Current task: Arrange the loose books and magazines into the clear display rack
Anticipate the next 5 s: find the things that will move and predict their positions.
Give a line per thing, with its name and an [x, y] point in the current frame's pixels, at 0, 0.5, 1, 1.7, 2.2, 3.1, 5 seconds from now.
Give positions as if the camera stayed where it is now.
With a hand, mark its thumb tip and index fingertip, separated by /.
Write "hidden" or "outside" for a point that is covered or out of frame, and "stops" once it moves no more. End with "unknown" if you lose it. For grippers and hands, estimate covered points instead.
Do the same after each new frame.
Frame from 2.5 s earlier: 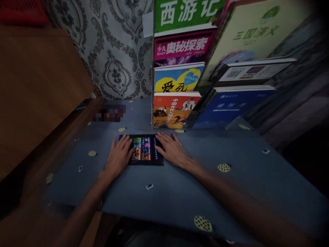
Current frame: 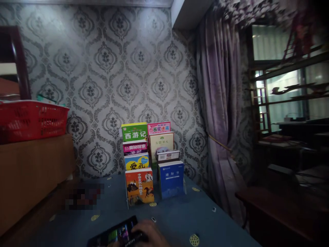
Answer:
dark blue military sports book: [114, 237] [127, 242] outside outside outside outside hidden
right hand: outside/[131, 233] [139, 204]/[138, 199] [130, 236]/[126, 221] [147, 224]/[140, 213] [146, 219]/[140, 207] outside unknown

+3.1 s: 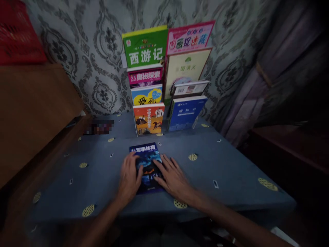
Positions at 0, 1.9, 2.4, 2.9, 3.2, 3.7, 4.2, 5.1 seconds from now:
dark blue military sports book: [147, 167] hidden [137, 121] [167, 46] [194, 44] [195, 47] [192, 55] [195, 69]

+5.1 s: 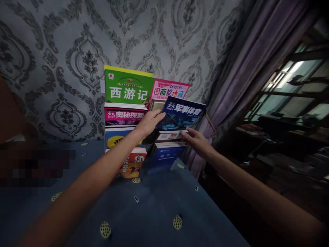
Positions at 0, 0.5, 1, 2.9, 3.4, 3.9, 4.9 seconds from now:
dark blue military sports book: [179, 118] [176, 129] [174, 128] [169, 126] [168, 126] [167, 127] [171, 128]
left hand: [166, 114]/[159, 121] [163, 130]/[167, 125] [163, 135]/[163, 124] unknown

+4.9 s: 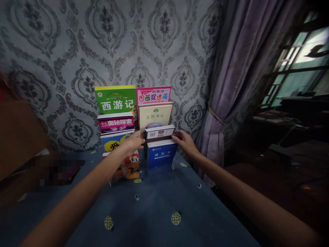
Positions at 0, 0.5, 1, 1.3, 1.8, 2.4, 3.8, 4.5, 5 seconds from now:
orange illustrated book: [126, 168] [126, 168] [126, 168] [126, 168] [126, 168] [126, 168] [121, 166] [116, 170] [118, 164]
left hand: [146, 142]/[149, 134] [147, 143]/[151, 135] [149, 143]/[151, 135] [139, 152]/[143, 143] [102, 147]/[100, 137] [106, 142]/[105, 139] [109, 141]/[104, 134] [113, 141]/[104, 133] [113, 141]/[106, 138]
right hand: [171, 136]/[171, 134] [169, 134]/[166, 135] [169, 133]/[168, 136] [171, 134]/[169, 133] [133, 154]/[131, 140] [129, 139]/[132, 127] [127, 157]/[122, 146] [135, 165]/[128, 155] [131, 157]/[136, 141]

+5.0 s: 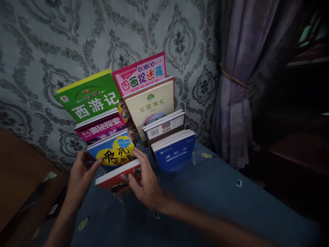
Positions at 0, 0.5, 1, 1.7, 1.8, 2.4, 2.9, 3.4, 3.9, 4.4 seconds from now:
orange illustrated book: [121, 181] [121, 179] [121, 181] [112, 186] [111, 187] [112, 187] [117, 188] [115, 187] [117, 184] [120, 186]
left hand: [103, 158]/[95, 155] [101, 157]/[96, 159] [102, 174]/[103, 176] [99, 166]/[94, 152] [99, 165]/[95, 151] [97, 166]/[93, 151] [108, 182]/[108, 181] [104, 181]/[107, 180] [102, 180]/[106, 180] [89, 199]/[92, 196]
right hand: [132, 175]/[131, 151] [132, 172]/[134, 153] [132, 166]/[134, 152] [124, 168]/[133, 158] [123, 168]/[133, 159] [124, 170]/[132, 159] [127, 172]/[133, 158] [132, 171]/[136, 160] [135, 171]/[136, 162] [138, 180]/[139, 167]

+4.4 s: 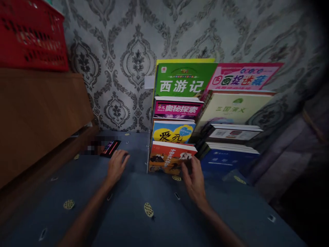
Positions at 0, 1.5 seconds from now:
black magazine with red pictures: [102, 148] [116, 191]
left hand: [129, 155]/[130, 155] [142, 222]/[142, 216]
right hand: [183, 163]/[184, 154] [137, 190]/[132, 184]

